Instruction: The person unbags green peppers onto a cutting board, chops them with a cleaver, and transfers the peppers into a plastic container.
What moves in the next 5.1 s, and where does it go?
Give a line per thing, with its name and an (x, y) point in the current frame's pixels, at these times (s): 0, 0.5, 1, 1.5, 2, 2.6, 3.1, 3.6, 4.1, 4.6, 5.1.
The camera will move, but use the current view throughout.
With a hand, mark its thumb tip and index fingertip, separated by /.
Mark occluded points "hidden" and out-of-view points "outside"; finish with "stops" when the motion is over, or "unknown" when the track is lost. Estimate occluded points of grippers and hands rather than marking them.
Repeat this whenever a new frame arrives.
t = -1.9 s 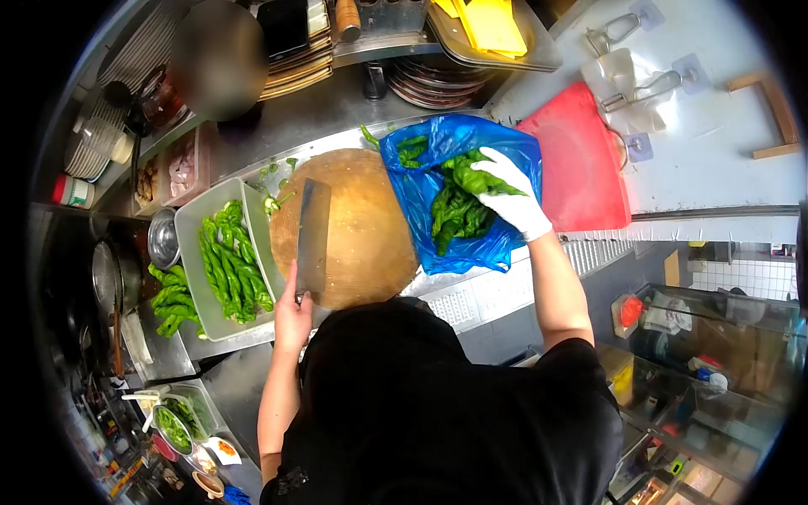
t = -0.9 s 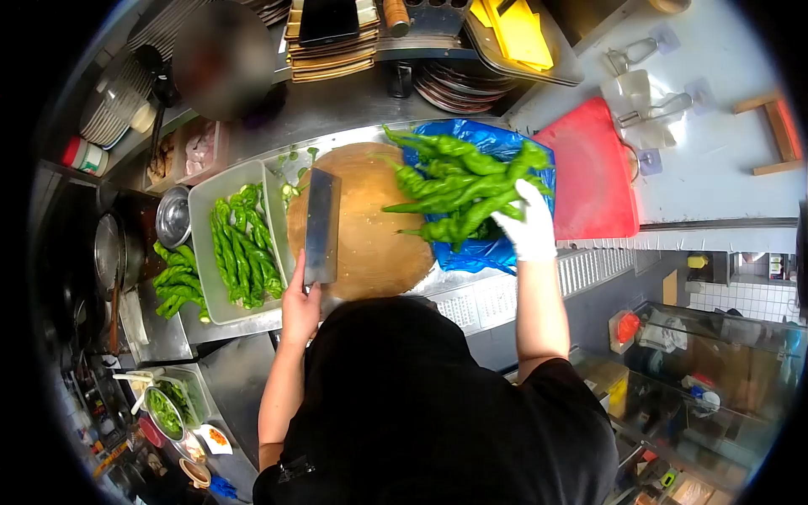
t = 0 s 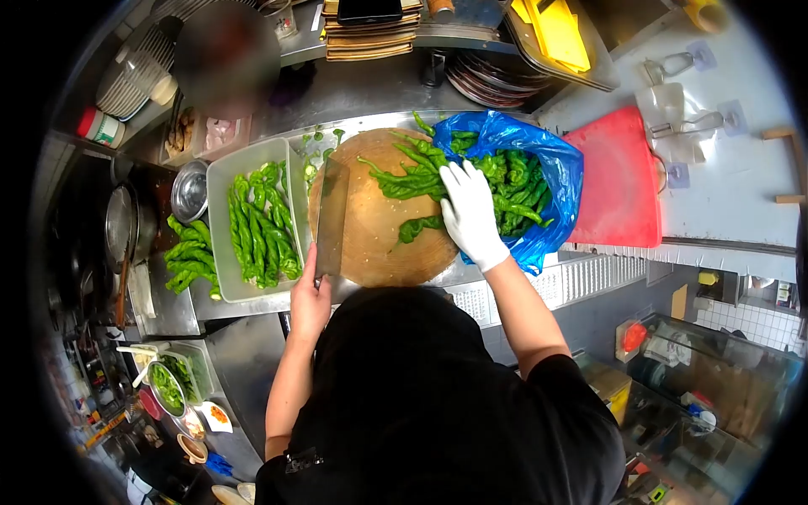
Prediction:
steel cleaver: (331, 221) (320, 223) (318, 216) (318, 203) (331, 206) (330, 218) (329, 221) (313, 209) (317, 200) (332, 200) (324, 218)
bunch of green peppers: (432, 181) (406, 181) stops
long green pepper: hidden (541, 164) (376, 208) (366, 224) (358, 231) (376, 262) stops
long green pepper: hidden hidden hidden hidden hidden hidden hidden (354, 190) (355, 188) (358, 191) (403, 216)
right hand: (449, 200)/(445, 169) (501, 172)/(508, 154) (407, 206)/(410, 195) (366, 224)/(378, 210) (361, 236)/(371, 226) (429, 248)/(409, 234) (440, 229)/(445, 213) (379, 208)/(373, 200) (381, 204)/(375, 198) (382, 207)/(377, 201) (428, 239)/(422, 218)

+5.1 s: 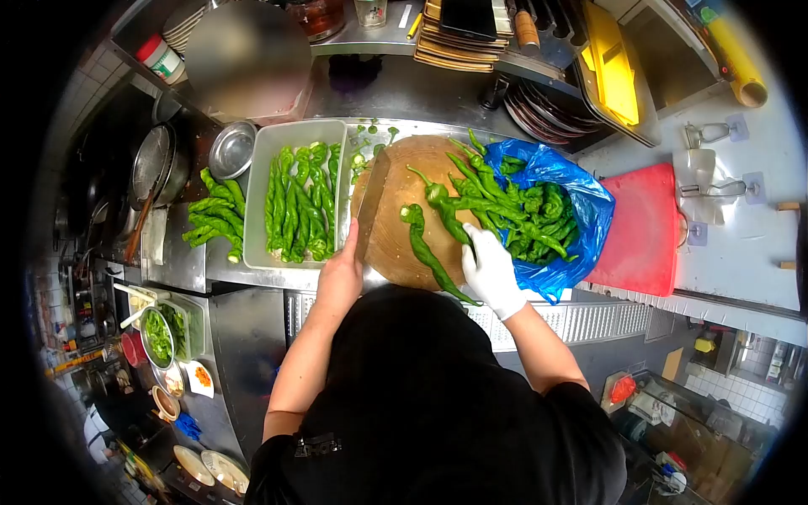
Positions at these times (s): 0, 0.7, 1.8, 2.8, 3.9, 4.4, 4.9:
steel cleaver: (371, 206) (371, 206) (382, 187) (378, 183) (400, 193) (369, 195) (397, 160)
long green pepper: (451, 221) (432, 254) stops
long green pepper: hidden (467, 204) (450, 194) (456, 226) stops
long green pepper: hidden hidden hidden (437, 170) (451, 191) stops
long green pepper: hidden hidden hidden hidden (488, 183) (454, 171) (434, 175)
left hand: (354, 262)/(353, 219) (352, 264)/(352, 219) (349, 258)/(360, 219) (357, 252)/(358, 213) (365, 248)/(377, 213) (356, 252)/(349, 213) (364, 240)/(373, 202)
right hand: (468, 248)/(467, 227) (484, 211)/(489, 187) (463, 212)/(462, 212) (441, 186)/(445, 175) (502, 200)/(503, 192) (474, 184)/(475, 175) (453, 186)/(453, 182)

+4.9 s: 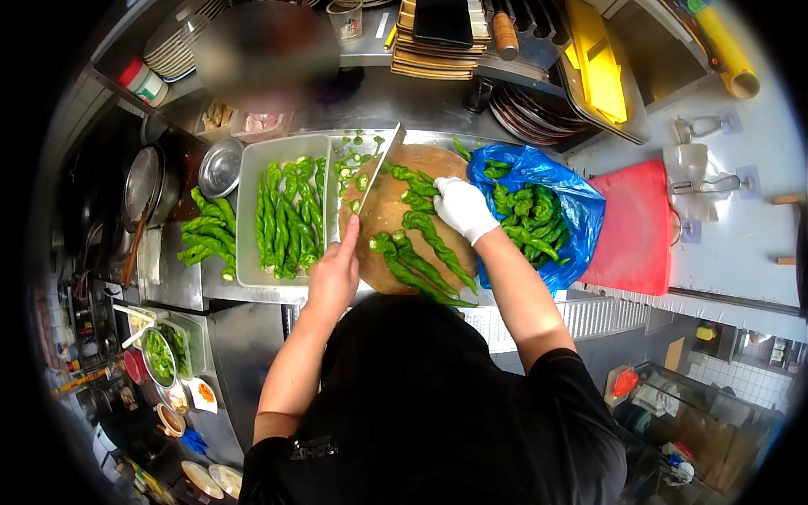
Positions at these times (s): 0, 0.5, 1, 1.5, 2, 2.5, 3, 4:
steel cleaver: (380, 174) (365, 199) (367, 199) (365, 199) (374, 182) (382, 185) (345, 199) (221, 241)
long green pepper: (422, 265) (422, 265) (422, 265) (422, 265) (422, 265) (422, 265) (405, 264) hidden
long green pepper: (437, 244) (437, 244) (437, 244) (437, 244) (437, 244) (437, 244) (392, 245) hidden
long green pepper: (420, 184) (424, 232) (438, 243) (438, 243) (438, 243) (438, 243) (419, 225) hidden
long green pepper: hidden (455, 197) (453, 179) (425, 176) (419, 176) (431, 191) (444, 205) hidden
bunch of trimmed green peppers: hidden hidden hidden hidden hidden (421, 247) (417, 240) (448, 194)
left hand: (352, 256)/(358, 218) (345, 256)/(347, 215) (344, 255)/(346, 214) (347, 254)/(345, 214) (351, 250)/(355, 211) (360, 246)/(364, 203) (335, 267)/(324, 226) (241, 293)/(210, 271)
right hand: (439, 196)/(439, 192) (435, 243)/(439, 233) (465, 197)/(465, 184) (447, 199)/(436, 186) (438, 198)/(434, 182) (454, 208)/(447, 197) (403, 292)/(418, 225) (447, 222)/(480, 172)

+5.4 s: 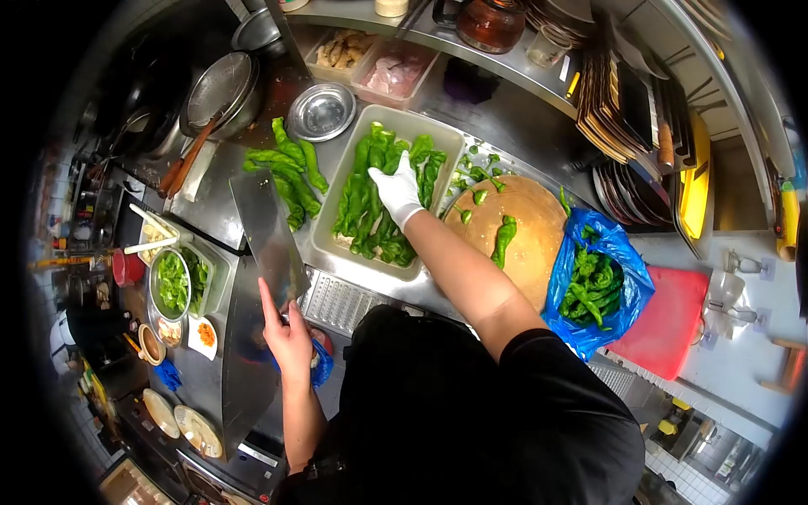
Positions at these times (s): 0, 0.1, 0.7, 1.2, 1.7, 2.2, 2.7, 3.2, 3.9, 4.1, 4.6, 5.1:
steel cleaver: (269, 237) (269, 240) (338, 191) (347, 205) (499, 243) (500, 217) (494, 228) (503, 236) (491, 235) (490, 236) (517, 250) (513, 257)
long green pepper: (504, 240) (504, 240) (498, 250) (451, 186) hidden hidden hidden hidden hidden hidden hidden hidden
long green pepper: hidden hidden hidden hidden hidden (601, 276) (589, 292) (543, 262) (553, 243) (543, 245) (538, 241) (542, 250)
left hand: (292, 306)/(258, 278) (294, 308)/(260, 280) (336, 266)/(313, 227) (343, 287)/(319, 248) (456, 279)/(469, 243) (457, 257)/(480, 222) (457, 272)/(475, 235) (451, 281)/(477, 251) (448, 283)/(468, 249) (446, 282)/(466, 247) (448, 295)/(482, 273) (440, 291)/(479, 274)
right hand: (369, 171)/(408, 151) (380, 176)/(408, 156) (485, 250)/(519, 223) (446, 205)/(475, 172) (587, 310)/(601, 298) (600, 276)/(613, 271) (588, 300)/(595, 288) (521, 268)/(549, 252) (538, 262)/(541, 247) (547, 254)/(550, 233) (543, 250)/(550, 234) (546, 268)/(551, 256)

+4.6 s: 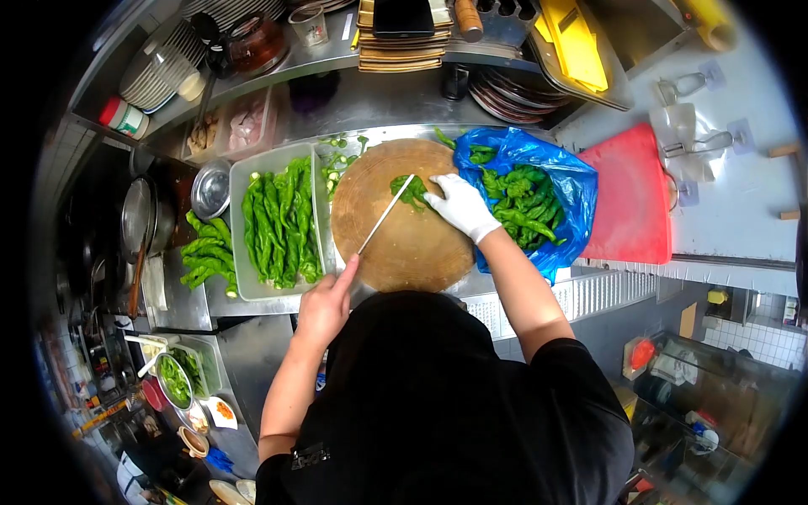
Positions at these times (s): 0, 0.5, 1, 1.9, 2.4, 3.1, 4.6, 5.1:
steel cleaver: (385, 216) (390, 224) (392, 223) (359, 211) (360, 214) (367, 190) (343, 201) (365, 193)
long green pepper: (418, 193) (430, 199) (430, 195) (413, 238) stops
long green pepper: hidden hidden hidden (526, 221) (541, 209) (412, 178) (422, 221) (422, 221)
long green pepper: hidden hidden hidden hidden hidden hidden (433, 179) (410, 183)
left hand: (343, 290)/(356, 256) (337, 289)/(359, 258) (339, 290)/(362, 255) (339, 273)/(340, 234) (339, 278)/(341, 238) (332, 265)/(341, 229) (336, 267)/(330, 227) (341, 272)/(346, 234)
right hand: (430, 198)/(432, 179) (446, 213)/(448, 199) (448, 209)/(449, 196) (465, 216)/(465, 209) (551, 228)/(558, 213) (439, 190)/(428, 174) (438, 198)/(439, 173) (426, 202)/(429, 189)

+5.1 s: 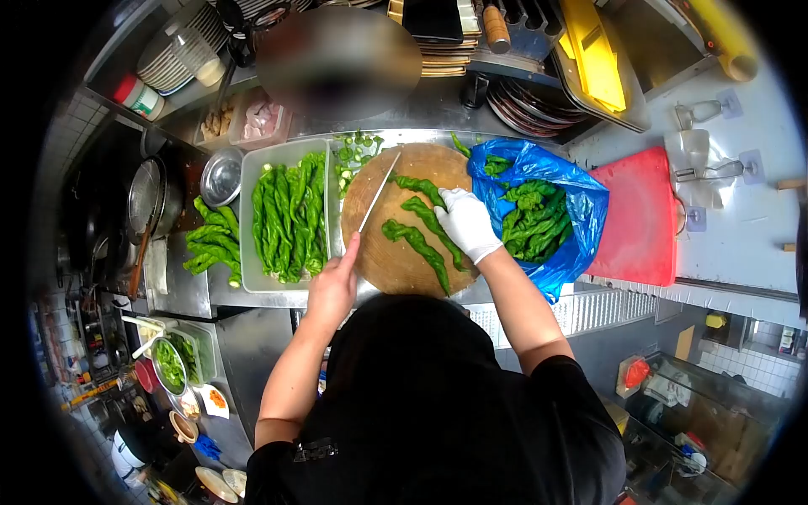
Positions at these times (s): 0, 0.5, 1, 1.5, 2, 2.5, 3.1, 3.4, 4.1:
steel cleaver: (379, 194) (374, 202) (288, 248) (202, 295) (212, 279) (393, 216) (369, 211) (369, 221) (344, 214)
long green pepper: (423, 247) (423, 247) (415, 223) (280, 256) hidden hidden hidden hidden hidden
long green pepper: (434, 223) (434, 223) (428, 213) (278, 244) hidden hidden hidden hidden hidden
long green pepper: (424, 188) (435, 197) (428, 197) (279, 230) hidden hidden hidden hidden hidden
bunch of green peppers: hidden hidden hidden hidden hidden (542, 223) (532, 203) (532, 200) (521, 184)
left hand: (349, 272)/(357, 234) (349, 264)/(356, 226) (293, 284)/(270, 251) (239, 343)/(208, 330) (248, 335)/(218, 320) (358, 267)/(365, 230) (348, 268)/(349, 228) (355, 280)/(352, 244) (339, 273)/(323, 236)
right hand: (439, 208)/(442, 195) (446, 214)/(451, 205) (436, 232)/(447, 187) (303, 216)/(267, 220) (299, 261)/(272, 242) (541, 241)/(543, 234) (534, 222)/(519, 200) (542, 229)/(521, 196) (536, 206)/(548, 141)

